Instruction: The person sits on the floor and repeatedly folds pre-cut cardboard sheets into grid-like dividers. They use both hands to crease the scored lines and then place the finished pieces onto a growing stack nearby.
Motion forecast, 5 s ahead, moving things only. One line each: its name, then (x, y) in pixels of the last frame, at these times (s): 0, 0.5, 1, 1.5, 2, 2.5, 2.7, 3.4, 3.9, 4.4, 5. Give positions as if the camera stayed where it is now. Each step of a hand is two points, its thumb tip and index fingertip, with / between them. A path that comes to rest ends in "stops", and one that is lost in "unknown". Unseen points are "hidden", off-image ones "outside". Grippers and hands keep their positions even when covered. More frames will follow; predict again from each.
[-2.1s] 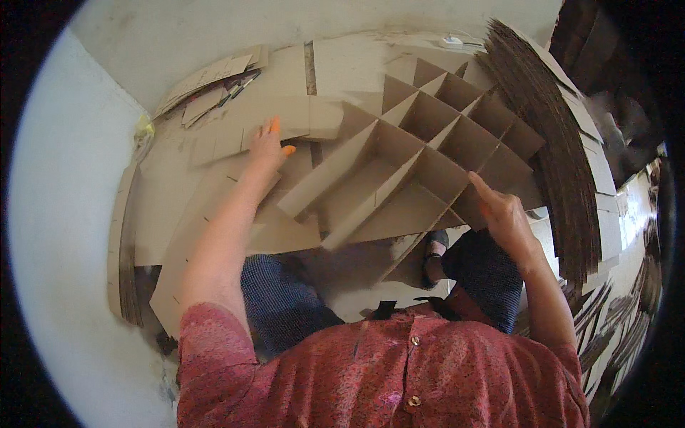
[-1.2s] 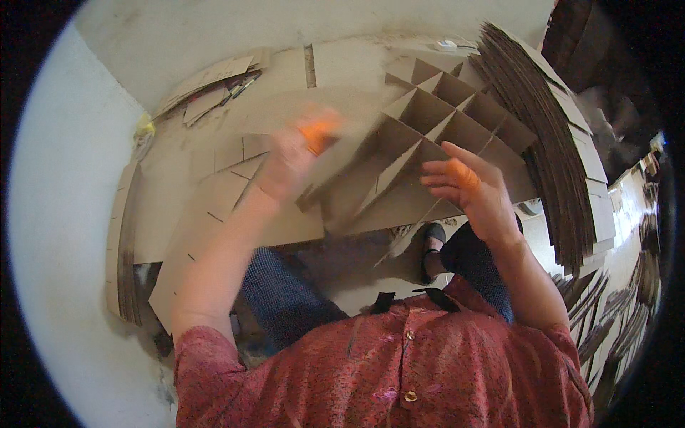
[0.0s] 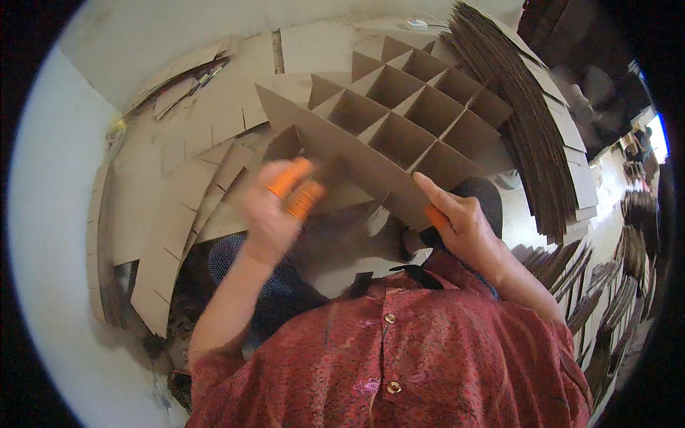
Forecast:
cardboard grid divider: (394, 120) (383, 126) (422, 135) (569, 7) (546, 77) stops
cardboard grid divider: hidden hidden hidden hidden (228, 108) (241, 103) (249, 104) (322, 148) (287, 124) (310, 171) (304, 147)
long slotted cardboard strip: (177, 230) (177, 230) (177, 230) (177, 230) (177, 230) (177, 230) (177, 230) (168, 216) (259, 269) (308, 280) (302, 313)
long slotted cardboard strip: hidden hidden hidden hidden hidden hidden hidden hidden (167, 225) (167, 225) (234, 280)
left hand: (318, 189)/(304, 166) (256, 166)/(233, 149) (384, 214)/(390, 183) (370, 214)/(370, 208) (278, 160)/(269, 143) (238, 120)/(238, 110) (260, 133)/(262, 116) (204, 187)/(196, 189) (297, 205)/(299, 185) (238, 168)/(218, 160) (281, 187)/(277, 183)
right hand: (432, 212)/(420, 177) (427, 191)/(432, 152) (394, 175)/(417, 147) (592, 99)/(587, 43) (557, 131)/(557, 112) (550, 131)/(565, 108) (485, 133)/(499, 115) (403, 200)/(399, 195) (378, 172)/(369, 163) (383, 176)/(385, 146) (379, 177)/(375, 169)

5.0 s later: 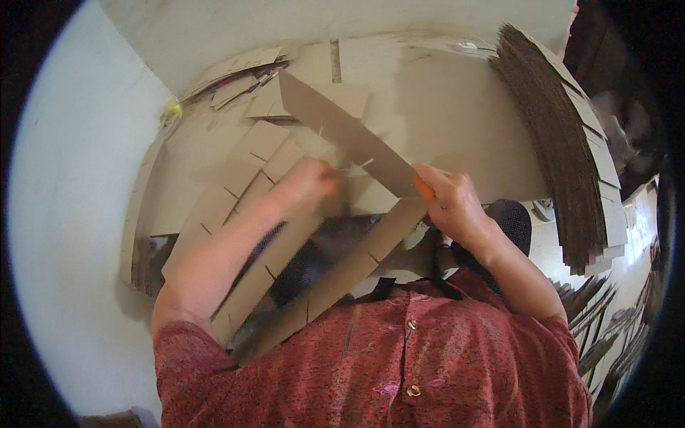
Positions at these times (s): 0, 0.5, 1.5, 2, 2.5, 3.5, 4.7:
cardboard grid divider: (359, 148) (368, 191) (367, 180) (391, 175) (422, 159) (439, 137) (456, 148)
long slotted cardboard strip: (337, 280) (348, 281) (348, 282) (371, 265) (409, 222) (441, 167) (411, 201)
long slotted cardboard strip: (276, 257) (329, 262) (330, 260) (346, 245) (393, 206) (420, 164) (400, 183)
long slotted cardboard strip: (219, 198) (214, 203) (278, 259) (306, 224) (371, 170) (423, 121) (408, 149)
short slotted cardboard strip: (305, 102) (305, 102) (305, 102) (305, 102) (305, 102) (301, 106) (469, 137)
left hand: (331, 185)/(328, 181) (264, 190)/(237, 170) (333, 179)/(329, 175) (347, 170)/(338, 168) (341, 130)/(331, 112) (317, 119)/(314, 118) (341, 172)/(343, 161)
right hand: (421, 186)/(418, 178) (422, 198)/(408, 161) (430, 195)/(418, 167) (441, 191)/(430, 164) (471, 143)/(464, 128) (459, 134)/(456, 121) (515, 183)/(512, 175)

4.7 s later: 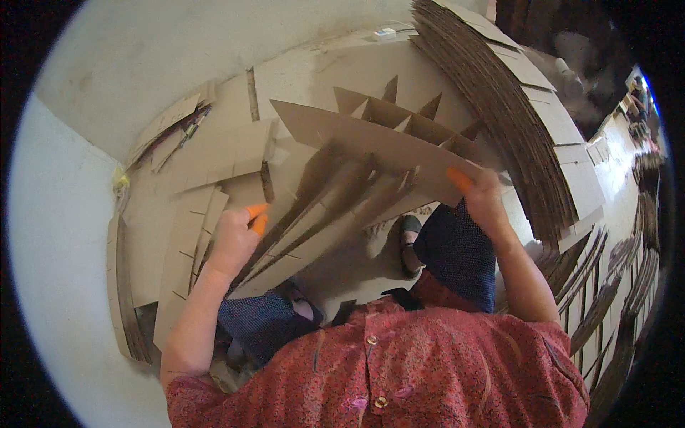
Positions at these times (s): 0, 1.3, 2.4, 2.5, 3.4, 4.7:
cardboard grid divider: (364, 166) (376, 167) (340, 155) (340, 155) (340, 155) (359, 149)
long slotted cardboard strip: (337, 230) (355, 254) (324, 222) (324, 222) (324, 222) hidden
long slotted cardboard strip: (321, 214) hidden (311, 195) (311, 195) (311, 195) hidden
long slotted cardboard strip: (294, 198) (311, 196) (252, 184) (252, 184) (252, 184) hidden
short slotted cardboard strip: (375, 150) (384, 159) (339, 130) (339, 130) (339, 130) hidden
short slotted cardboard strip: (223, 155) (223, 155) (216, 137) (219, 142) (327, 161) (336, 158)
left hand: (262, 219)/(263, 206) (320, 167)/(309, 157) (229, 138)/(231, 129) (248, 140)/(250, 126) (263, 143)/(262, 137) (336, 226)/(331, 216)
right hand: (453, 174)/(448, 166) (444, 209)/(449, 170) (407, 142)/(407, 113) (387, 140)/(387, 124) (411, 208)/(408, 203) (427, 187)/(410, 161)

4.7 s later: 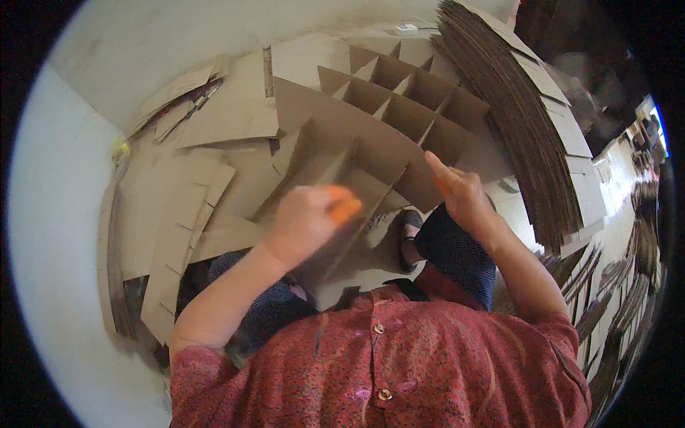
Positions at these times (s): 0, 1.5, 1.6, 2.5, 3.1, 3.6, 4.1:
cardboard grid divider: (380, 134) (368, 130) (367, 130) (355, 131) (363, 140) (352, 137) (344, 136)
short slotted cardboard strip: (230, 120) (222, 123) (221, 123) (324, 142) (329, 173) (325, 169) (319, 167)
short slotted cardboard strip: hidden hidden hidden hidden (214, 139) (208, 149) (199, 144)
left hand: (352, 207)/(346, 197) (244, 130)/(245, 126) (245, 131)/(244, 128) (245, 110)/(241, 99) (265, 155)/(263, 153) (247, 152)/(239, 132) (217, 140)/(218, 133)
right hand: (442, 179)/(430, 151) (440, 164)/(427, 142) (440, 165)/(427, 142) (425, 189)/(422, 178) (404, 211)/(399, 204) (411, 204)/(395, 177) (392, 180)/(393, 145)

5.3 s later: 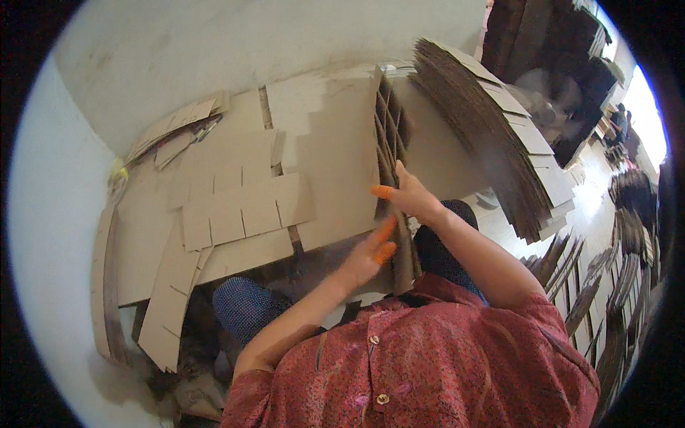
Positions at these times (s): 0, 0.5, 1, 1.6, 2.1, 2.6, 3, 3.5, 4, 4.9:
cardboard grid divider: (393, 171) (412, 179) (513, 66) (501, 98) stops
short slotted cardboard strip: (244, 212) (244, 212) (248, 215) (248, 225) (315, 205) (279, 188) (264, 166) (304, 196) (292, 203) (330, 197)
long slotted cardboard strip: (171, 289) (171, 289) (171, 289) (171, 289) (171, 289) (173, 274) (238, 252) (313, 283) (312, 302) (329, 305)
long slotted cardboard strip: hidden hidden hidden hidden hidden hidden (172, 277) (172, 277) (178, 261) (300, 279)
left hand: (385, 244)/(385, 218) (334, 233)/(325, 210) (318, 254)/(299, 217) (312, 241)/(314, 233) (229, 244)/(201, 230) (207, 238)/(204, 239) (263, 238)/(267, 214) (296, 233)/(285, 206) (214, 224)/(204, 232) (298, 219)/(287, 198)
right hand: (381, 190)/(393, 164) (413, 177)/(406, 162) (519, 110)/(510, 89) (447, 165)/(451, 153) (395, 227)/(388, 223) (352, 208)/(352, 207) (359, 203)/(356, 200) (371, 222)/(373, 213) (341, 203)/(335, 194) (376, 210)/(364, 201)

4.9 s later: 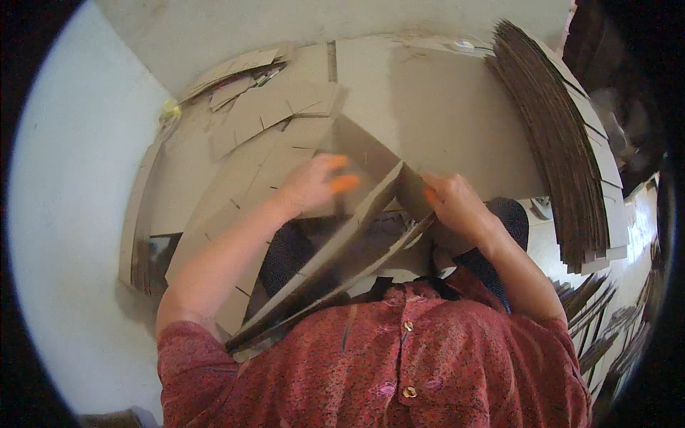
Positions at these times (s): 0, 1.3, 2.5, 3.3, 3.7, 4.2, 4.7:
short slotted cardboard strip: (385, 166) (437, 132) hidden (474, 120) (473, 122) (481, 135) (483, 130)
long slotted cardboard strip: (359, 278) (395, 229) (394, 196) (390, 205) (407, 214) (431, 226) (434, 224)
long slotted cardboard strip: (332, 248) (378, 196) (396, 167) (389, 169) (393, 171) (398, 174) (403, 177)
long slotted cardboard strip: (241, 198) (356, 192) (350, 171) (336, 167) (330, 158) (337, 164) (335, 170)
short slotted cardboard strip: (268, 116) (264, 114) (467, 105) (461, 135) (454, 120) (460, 147) (462, 143)
left hand: (348, 181)/(341, 157) (290, 137)/(278, 116) (356, 170)/(349, 170) (324, 168)/(320, 160) (387, 160)/(380, 141) (411, 168)/(402, 163) (381, 133)/(368, 131)
right hand: (431, 191)/(421, 178) (472, 142)/(458, 126) (519, 159)/(518, 147) (502, 178)/(499, 174) (491, 180)/(488, 172) (489, 205)/(488, 196) (496, 204)/(494, 197)

